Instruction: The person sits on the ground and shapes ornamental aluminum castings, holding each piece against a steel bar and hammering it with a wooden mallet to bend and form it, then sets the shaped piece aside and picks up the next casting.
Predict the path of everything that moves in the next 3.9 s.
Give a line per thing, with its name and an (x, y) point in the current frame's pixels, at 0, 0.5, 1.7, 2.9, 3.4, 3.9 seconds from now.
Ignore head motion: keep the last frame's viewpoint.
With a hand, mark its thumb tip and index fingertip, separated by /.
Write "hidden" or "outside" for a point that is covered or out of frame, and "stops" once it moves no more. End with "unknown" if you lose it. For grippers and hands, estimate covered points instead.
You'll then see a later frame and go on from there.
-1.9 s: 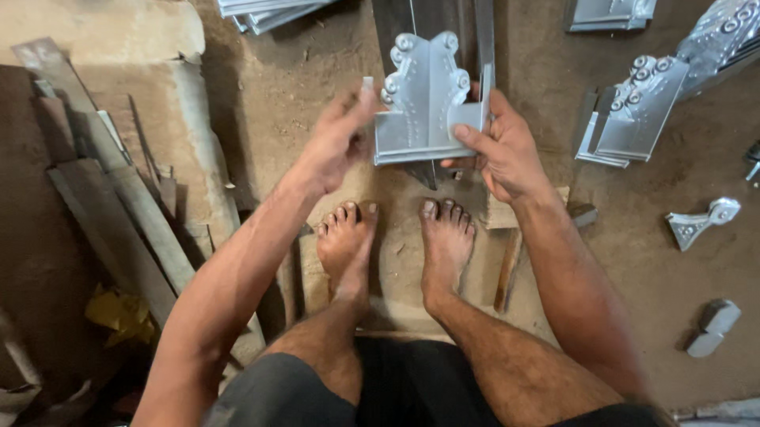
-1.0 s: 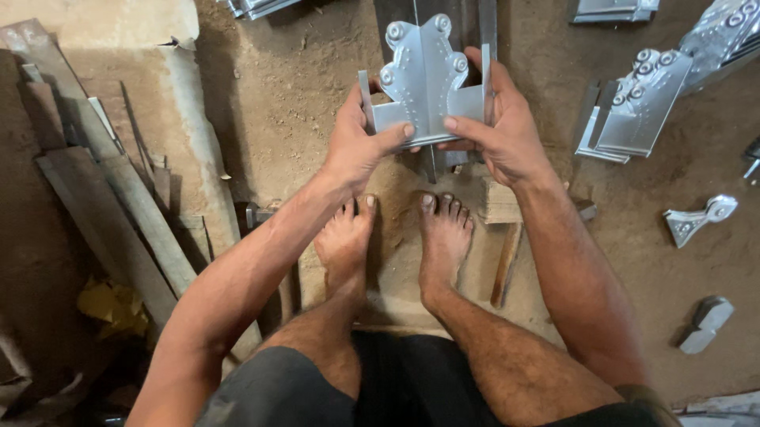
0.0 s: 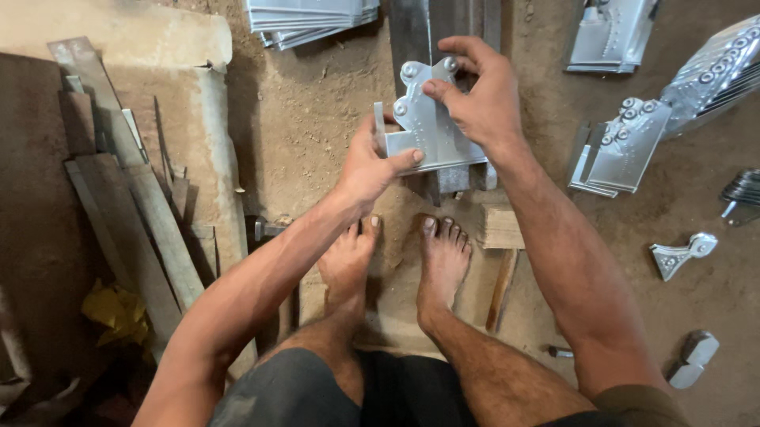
wooden mallet: (508, 241) (508, 241) (519, 241) (659, 149) (614, 90) (609, 163)
ornamental aluminum casting: (430, 121) (444, 96) (435, 120) (437, 117) (437, 115) (446, 130)
left hand: (416, 153)/(395, 115) (462, 84)/(414, 15) (436, 154)/(416, 58) (431, 157)/(419, 59) (438, 147)/(409, 49) (443, 160)/(502, 143)
right hand: (426, 88)/(442, 46) (437, 83)/(448, 44) (493, 276)/(514, 274) (539, 201)/(524, 208) (545, 190)/(526, 203) (552, 236)/(531, 247)

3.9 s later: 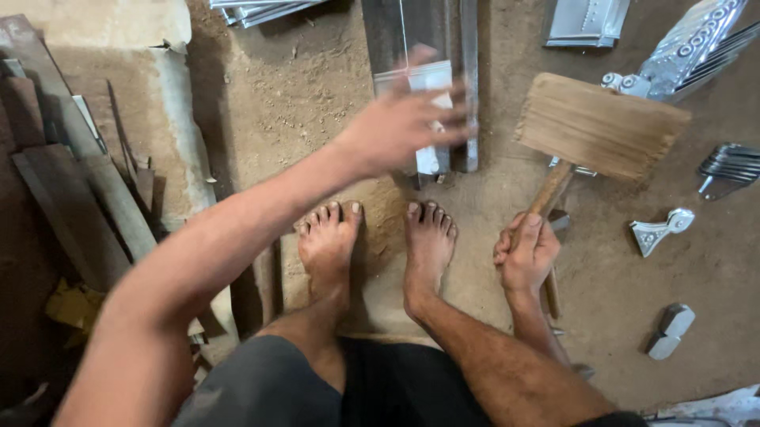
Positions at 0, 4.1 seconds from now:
wooden mallet: (590, 140) (490, 230)
ornamental aluminum casting: (425, 109) (597, 2)
left hand: (424, 141)/(483, 121) (411, 31)/outside
right hand: (535, 217)/(515, 228) (493, 139)/(496, 103)

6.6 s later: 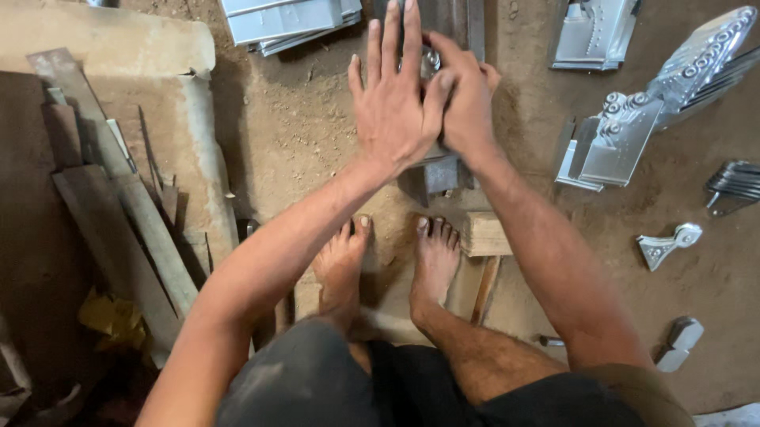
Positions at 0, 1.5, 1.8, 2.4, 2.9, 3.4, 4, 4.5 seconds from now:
wooden mallet: (488, 246) (514, 243) (557, 165) (567, 94) (603, 113) (582, 163) (558, 136) (488, 157)
ornamental aluminum casting: (432, 107) (419, 116) (423, 113) (424, 111) (426, 112) (429, 135) (423, 134) (426, 109)
left hand: (444, 70)/(402, 5) (421, 150)/(401, 56) (421, 148)/(403, 54) (421, 148)/(405, 51) (436, 130)/(383, 42) (433, 149)/(448, 94) (421, 161)/(400, 85) (422, 158)/(400, 84)
right hand: (423, 74)/(427, 34) (501, 287)/(523, 274) (515, 243)/(523, 231) (532, 202)/(515, 210) (541, 196)/(516, 212) (533, 231)/(515, 243) (505, 215)/(498, 229) (501, 235)/(503, 242)

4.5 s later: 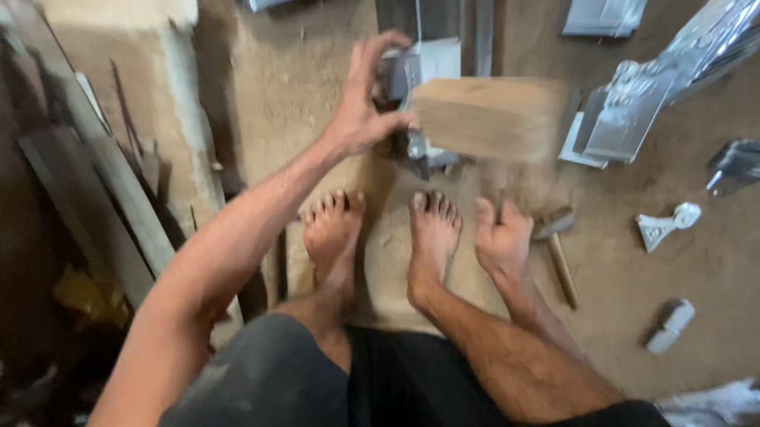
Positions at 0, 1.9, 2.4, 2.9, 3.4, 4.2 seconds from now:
wooden mallet: (489, 130) (500, 218) stops
ornamental aluminum casting: (427, 71) outside outside stops
ornamental aluminum casting: hidden outside outside outside outside (332, 10)
left hand: (422, 126)/(400, 44) outside outside (293, 9)/outside (296, 13)/outside (317, 2)/outside
right hand: (500, 211)/(501, 220) outside (502, 121)/(530, 90) (493, 132)/(512, 105) (491, 136)/(505, 111) (477, 136)/(485, 102)

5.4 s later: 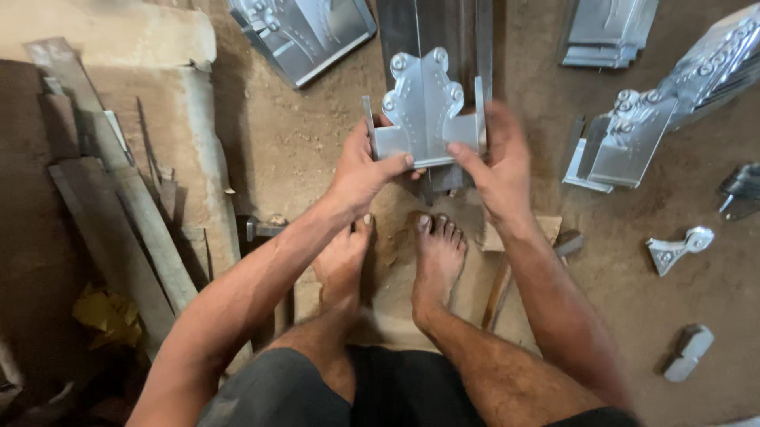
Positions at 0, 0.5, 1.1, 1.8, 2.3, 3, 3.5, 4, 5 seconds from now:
wooden mallet: (499, 247) (499, 247) (499, 247) (499, 247) (550, 235) (530, 128) (612, 105) (602, 164) (666, 238)
ornamental aluminum casting: (425, 113) (423, 113) (430, 92) (424, 112) (424, 120) (428, 122) (429, 121) (428, 133) (429, 132)
left hand: (409, 156)/(396, 126) (406, 142)/(366, 86) (449, 79)/(394, 9) (412, 94)/(369, 26) (426, 157)/(411, 61) (427, 161)/(412, 66) (446, 159)/(397, 49) (461, 144)/(514, 134) (425, 160)/(406, 84)
right hand: (456, 147)/(486, 103) (417, 69)/(436, 31) (425, 60)/(436, 14) (503, 168)/(533, 144) (526, 292)/(553, 278) (506, 199)/(507, 210) (542, 186)/(524, 197) (549, 225)/(531, 234) (551, 238)/(527, 249)

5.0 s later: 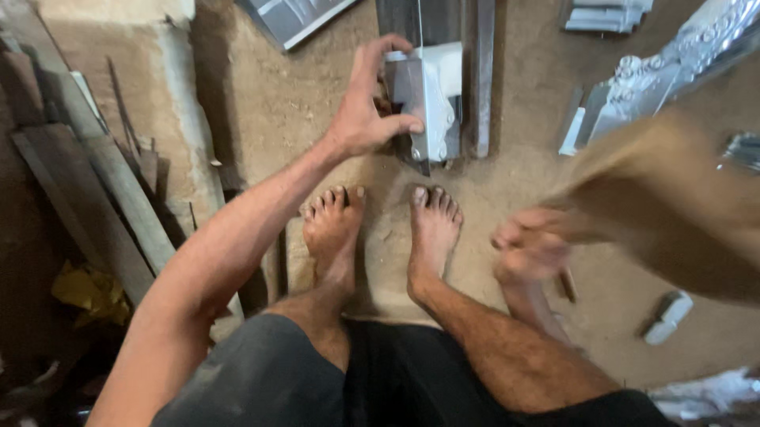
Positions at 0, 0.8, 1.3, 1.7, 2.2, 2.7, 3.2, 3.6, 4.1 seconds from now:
wooden mallet: (659, 208) (503, 236) stops
ornamental aluminum casting: (425, 100) (423, 99) (710, 107) (625, 105) (633, 105) stops
ornamental aluminum casting: (299, 14) outside outside outside (427, 80) (419, 78) (421, 77) (422, 75) (428, 66)
left hand: (420, 129)/(401, 48) (296, 5)/outside outside outside (403, 24)/outside (401, 120)/(383, 73) (403, 116)/(386, 76) (392, 87)/(336, 15) (450, 35)/outside
right hand: (545, 210)/(520, 222) (417, 109)/(367, 99) (680, 113)/outside (629, 131)/(686, 118) (445, 123)/(457, 93) (450, 115)/(458, 97) (426, 34)/outside (413, 35)/outside (415, 16)/outside

